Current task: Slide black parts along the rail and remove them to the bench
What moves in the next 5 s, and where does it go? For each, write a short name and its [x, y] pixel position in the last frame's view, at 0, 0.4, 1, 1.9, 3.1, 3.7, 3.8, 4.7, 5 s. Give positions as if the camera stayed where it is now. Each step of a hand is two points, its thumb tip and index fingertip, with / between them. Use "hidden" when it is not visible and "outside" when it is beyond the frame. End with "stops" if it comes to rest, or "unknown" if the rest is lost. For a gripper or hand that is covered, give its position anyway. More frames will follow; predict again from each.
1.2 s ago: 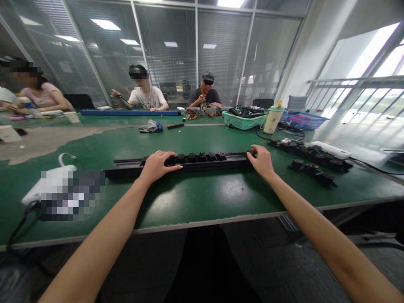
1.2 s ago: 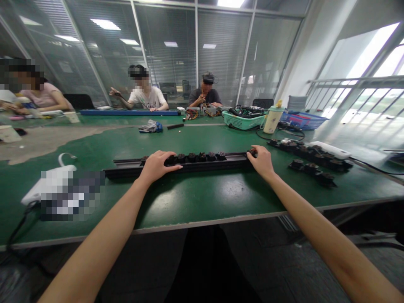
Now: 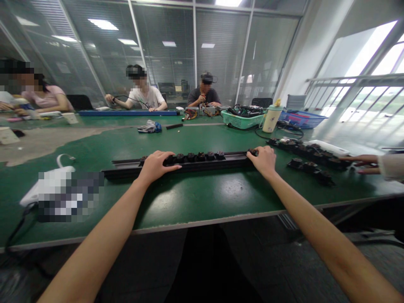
black plastic part: [254, 152] [255, 153] [258, 153] [263, 153] [278, 160] stops
right hand: [248, 153]/[253, 152] [250, 153]/[255, 152] [252, 152]/[257, 152] [258, 152]/[263, 152] [276, 157]/[283, 158] [227, 150]/[228, 150] [218, 153]/[221, 151] stops

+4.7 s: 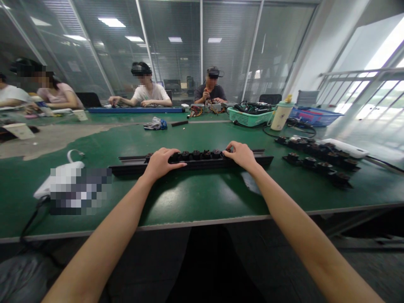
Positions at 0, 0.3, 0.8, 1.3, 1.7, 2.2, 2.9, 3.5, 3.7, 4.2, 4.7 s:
black plastic part: [228, 152] [228, 152] [229, 152] [233, 151] [234, 151] [237, 150] [238, 150] [242, 151] [243, 150] stops
right hand: [224, 152]/[227, 151] [225, 153]/[230, 151] [226, 152]/[231, 152] [229, 152]/[233, 152] [230, 152]/[233, 151] [232, 152]/[235, 152] [234, 152]/[238, 151] [238, 152]/[242, 150] [239, 152]/[243, 150] [241, 152]/[246, 150] [241, 152]/[247, 150]

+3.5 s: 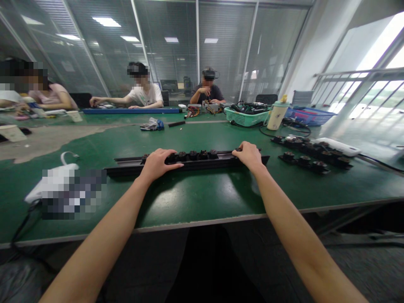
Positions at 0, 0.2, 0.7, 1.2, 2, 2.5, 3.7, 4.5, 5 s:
black plastic part: [239, 151] [240, 150] [242, 150] [243, 150] [246, 150] [247, 150] [253, 151] [256, 150] [261, 149]
right hand: [234, 152]/[239, 150] [235, 152]/[240, 150] [237, 152]/[242, 150] [237, 152]/[244, 150] [240, 152]/[248, 149] [242, 152]/[247, 152] [248, 150]/[250, 151] [251, 150]/[253, 150] [256, 150]/[259, 149]

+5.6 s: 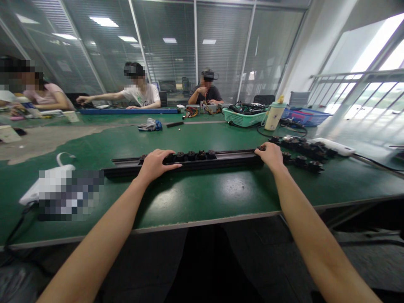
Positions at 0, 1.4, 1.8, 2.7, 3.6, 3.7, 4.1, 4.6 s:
black plastic part: [261, 149] hidden [276, 157] stops

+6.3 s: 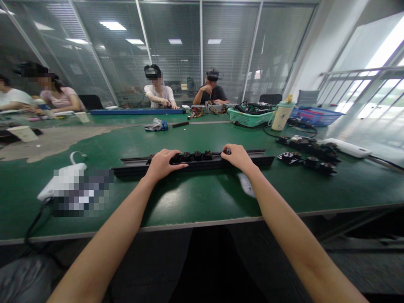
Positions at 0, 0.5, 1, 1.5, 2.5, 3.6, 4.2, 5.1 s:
black plastic part: [227, 151] [228, 152] [230, 151] [231, 151] [232, 152] [236, 150] [237, 150] [242, 150]
right hand: [223, 154]/[222, 153] [224, 154]/[224, 152] [226, 153]/[226, 152] [227, 153]/[228, 152] [228, 153]/[230, 151] [232, 152]/[234, 151] [234, 152]/[236, 151] [239, 152]/[241, 150]

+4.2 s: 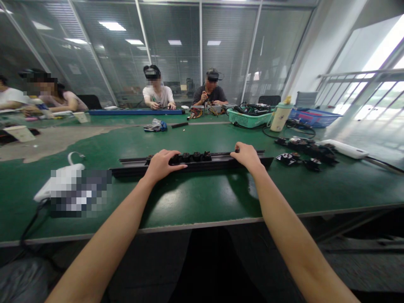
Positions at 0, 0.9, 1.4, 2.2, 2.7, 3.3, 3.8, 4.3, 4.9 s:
black plastic part: [237, 151] [241, 151] [244, 150] [247, 152] [248, 152] [249, 152] [251, 152] [255, 151] [260, 150]
right hand: [233, 153]/[235, 152] [238, 152]/[241, 151] [241, 153]/[240, 152] [242, 152]/[241, 151] [243, 152]/[242, 151] [245, 152]/[244, 151] [248, 152]/[246, 151] [250, 152]/[248, 151] [255, 152]/[254, 150]

